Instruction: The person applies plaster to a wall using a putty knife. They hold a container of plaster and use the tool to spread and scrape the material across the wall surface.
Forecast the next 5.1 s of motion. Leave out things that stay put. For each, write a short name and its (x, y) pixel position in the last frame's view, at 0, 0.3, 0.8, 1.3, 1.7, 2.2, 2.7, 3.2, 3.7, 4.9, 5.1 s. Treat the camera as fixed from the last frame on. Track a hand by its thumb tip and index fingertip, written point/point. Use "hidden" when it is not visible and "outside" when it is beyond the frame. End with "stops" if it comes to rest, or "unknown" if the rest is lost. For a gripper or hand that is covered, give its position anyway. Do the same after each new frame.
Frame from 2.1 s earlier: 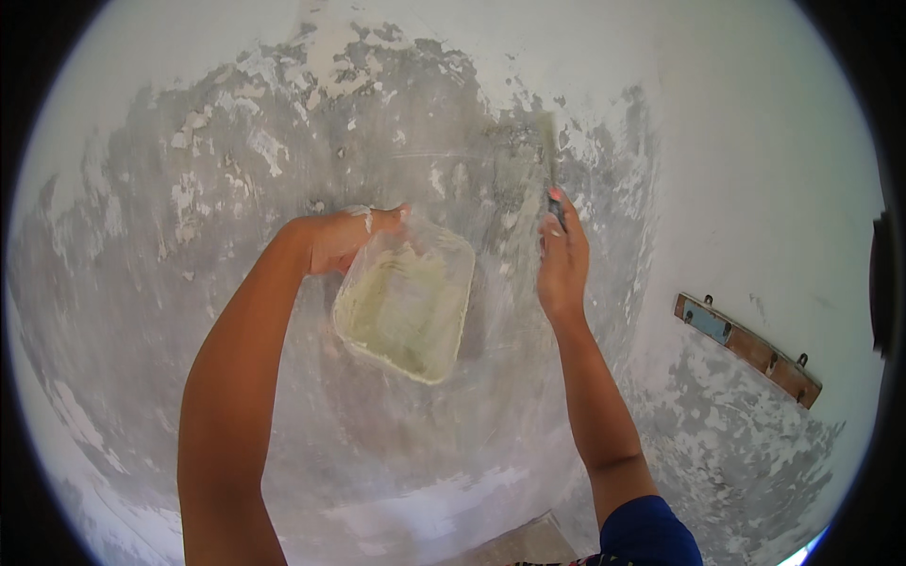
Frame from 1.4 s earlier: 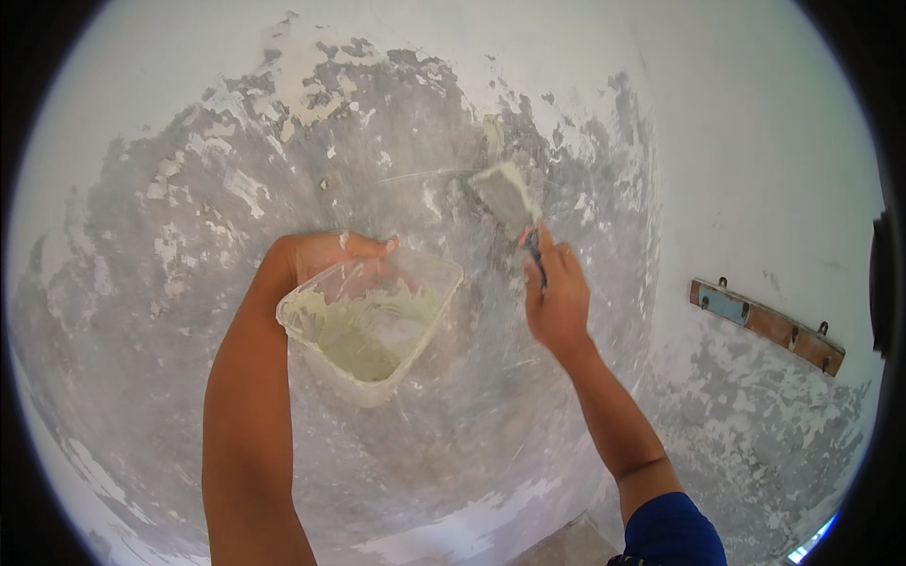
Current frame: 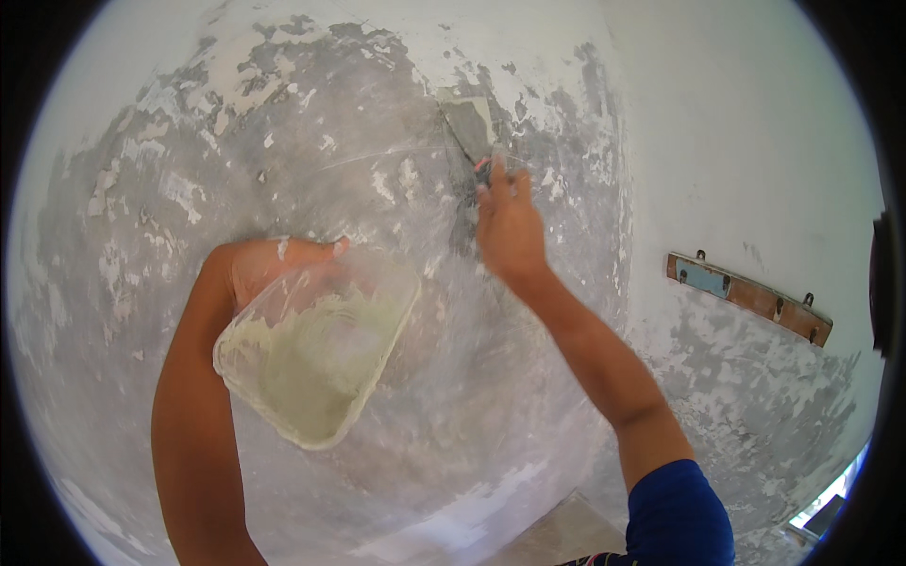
clear plastic plaster container: (320, 345) (325, 350) (322, 356) (332, 354) (324, 356) (332, 353) (338, 357) (332, 359) (342, 358) (324, 358) (326, 359)
putty knife with dark handle: (477, 150) (483, 217) (494, 147) (504, 250) (491, 169) (508, 175) (496, 273) (511, 140) (539, 277) (493, 174) (484, 249)
right hand: (496, 193)/(508, 163) (481, 264)/(497, 231) (515, 195)/(526, 160) (514, 287)/(527, 248) (491, 214)/(511, 186) (517, 218)/(530, 183) (507, 309)/(518, 275) (520, 179)/(532, 157) (549, 311)/(555, 282) (494, 216)/(516, 191) (481, 294)/(505, 262)

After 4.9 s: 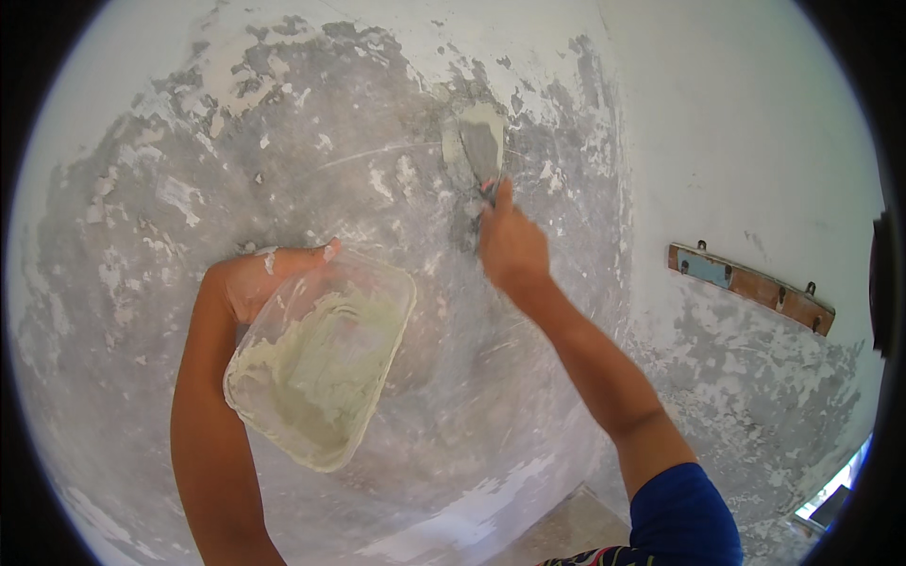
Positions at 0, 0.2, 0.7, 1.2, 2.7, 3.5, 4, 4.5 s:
putty knife with dark handle: (486, 168) (479, 244) (507, 131) (461, 251) (483, 133) (514, 123) (478, 264) (510, 192)
right hand: (487, 210)/(509, 185) (478, 290)/(501, 257) (505, 175)/(526, 151) (467, 295)/(490, 261) (475, 175)/(498, 150) (515, 156)/(527, 142) (489, 304)/(502, 273) (501, 231)/(513, 215)

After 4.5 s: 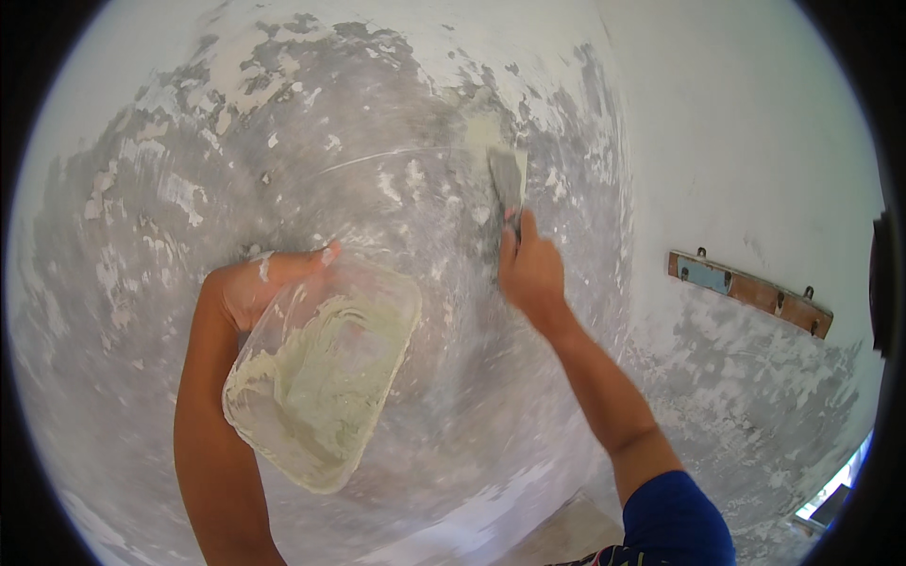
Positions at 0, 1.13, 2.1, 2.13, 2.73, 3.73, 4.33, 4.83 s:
clear plastic plaster container: (323, 372) (309, 381) (328, 370) (336, 365) (327, 406) outside (378, 559) (374, 558)
putty knife with dark handle: (510, 198) (470, 250) (506, 311) (514, 307) (487, 351) (454, 561) (418, 557) outside
left hand: (322, 245)/(344, 287) (316, 248)/(343, 284) (332, 244)/(352, 290) (340, 242)/(358, 289) (326, 303)/(351, 330) outside/(317, 553) outside/(339, 563) outside
right hand: (501, 237)/(512, 221) (482, 292)/(491, 263) (519, 343)/(527, 314) (528, 338)/(534, 310) (498, 384)/(503, 361) outside (439, 560)/(450, 563) outside

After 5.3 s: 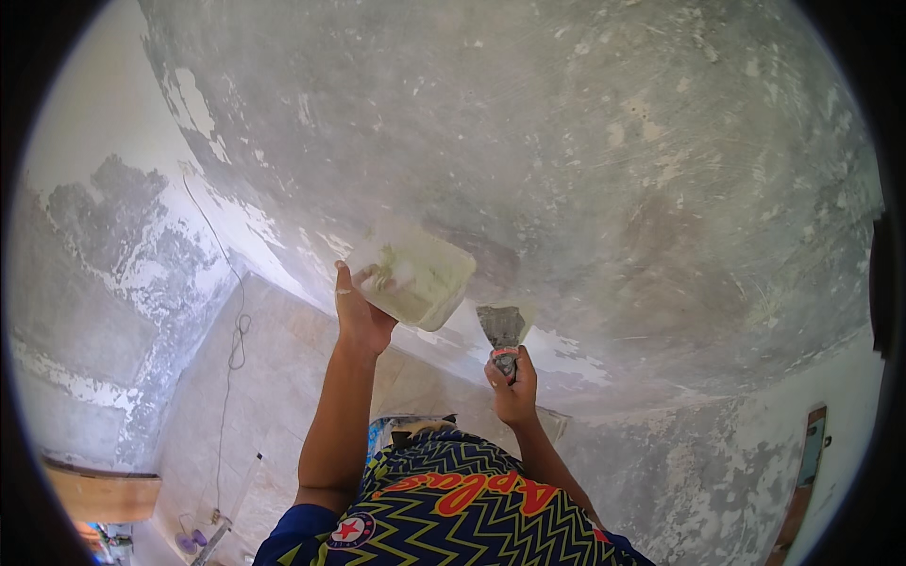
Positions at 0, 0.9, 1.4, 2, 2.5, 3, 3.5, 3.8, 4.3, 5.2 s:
clear plastic plaster container: (411, 275) (431, 291) (398, 274) (432, 295) (440, 312) (432, 317) (402, 298) (412, 298) (409, 294) (423, 296)
putty knife with dark handle: (504, 341) (477, 324) (512, 334) (514, 301) (516, 297) (500, 320) (550, 330) (517, 345) (469, 347) (503, 319)
left hand: (337, 263)/(379, 264) (359, 278)/(403, 281) (327, 262)/(372, 260) (361, 279)/(402, 279) (362, 282)/(405, 284) (362, 279)/(405, 284) (322, 265)/(354, 248) (339, 270)/(360, 247) (360, 264)/(367, 247) (361, 291)/(398, 288)
right hand: (489, 363)/(493, 364) (472, 352)/(478, 342) (498, 360)/(504, 354) (514, 336)/(505, 321) (512, 336)/(512, 321) (512, 351)/(516, 328) (557, 363)/(563, 343) (537, 376)/(539, 353) (489, 373)/(485, 364) (510, 340)/(496, 346)

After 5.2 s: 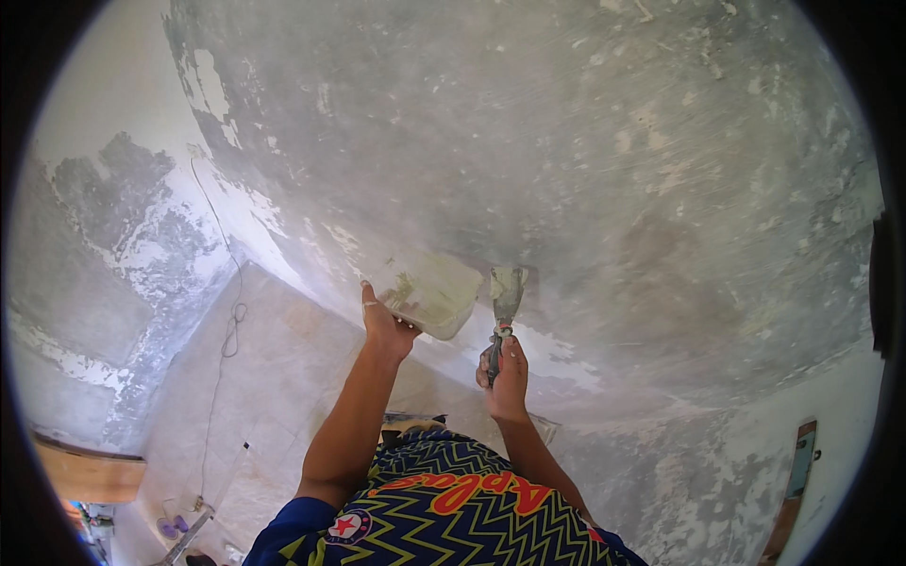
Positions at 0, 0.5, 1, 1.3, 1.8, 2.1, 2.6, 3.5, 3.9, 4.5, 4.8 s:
clear plastic plaster container: (425, 290) (445, 288) (453, 272) (508, 299) (685, 244) (672, 172) (644, 152) (649, 174) (643, 178) (643, 181) (645, 185)
putty knife with dark handle: (503, 317) (494, 329) (491, 343) (615, 301) (874, 240) hidden hidden (835, 170) hidden hidden hidden
left hand: (364, 281)/(400, 281) (383, 288)/(410, 283) (399, 269)/(393, 273) (441, 257)/(458, 266) (711, 134)/(699, 185) (736, 114)/(702, 162) (724, 117)/(677, 166) (730, 129)/(681, 176) (732, 133)/(678, 176) stops
right hand: (508, 338)/(494, 342) (496, 347)/(483, 353) (500, 348)/(478, 356) (601, 337)/(593, 324) (855, 267)/(870, 251) unknown

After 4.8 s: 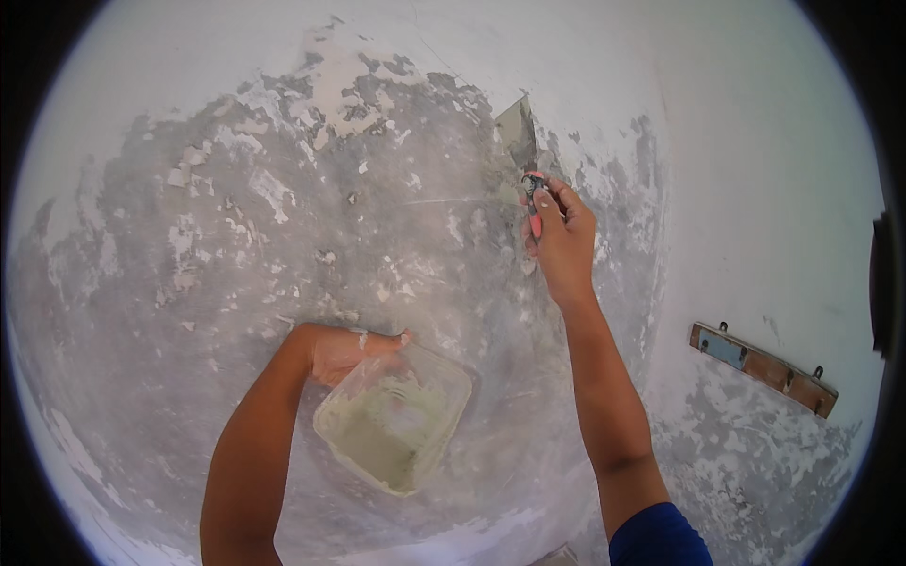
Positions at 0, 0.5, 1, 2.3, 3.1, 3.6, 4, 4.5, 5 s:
clear plastic plaster container: (394, 417) (392, 422) (394, 412) (386, 425) (391, 425) (382, 428) (386, 426) (379, 425) (315, 336)
putty knife with dark handle: (527, 164) (489, 139) (502, 187) (539, 203) (565, 273) (582, 245) (563, 308) (573, 215) (461, 86)
left hand: (411, 336)/(414, 389) (416, 344)/(412, 392) (416, 341)/(411, 384) (404, 341)/(408, 382) (413, 341)/(413, 381) (410, 341)/(411, 384) (408, 343)/(409, 383) (404, 343)/(397, 381) (330, 254)/(336, 298)
right hand: (538, 192)/(528, 182) (490, 192)/(502, 156) (515, 227)/(525, 194) (545, 243)/(559, 216) (563, 304)/(580, 281) (583, 274)/(596, 248) (570, 343)/(582, 322) (580, 251)/(584, 220) (465, 144)/(479, 101)

